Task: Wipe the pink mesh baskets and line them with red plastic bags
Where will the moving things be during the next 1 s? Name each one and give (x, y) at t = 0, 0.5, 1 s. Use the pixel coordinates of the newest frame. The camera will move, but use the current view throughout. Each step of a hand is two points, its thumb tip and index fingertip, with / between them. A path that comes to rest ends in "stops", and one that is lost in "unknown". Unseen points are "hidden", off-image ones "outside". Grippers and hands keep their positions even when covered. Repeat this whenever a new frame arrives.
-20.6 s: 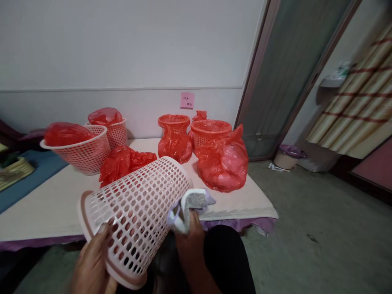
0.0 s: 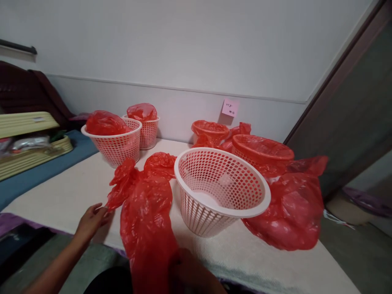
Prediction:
crumpled red plastic bag: (121, 184) (137, 166) (137, 166)
right hand: (170, 276)/(162, 270) (172, 265)/(161, 262) (170, 265)/(157, 256)

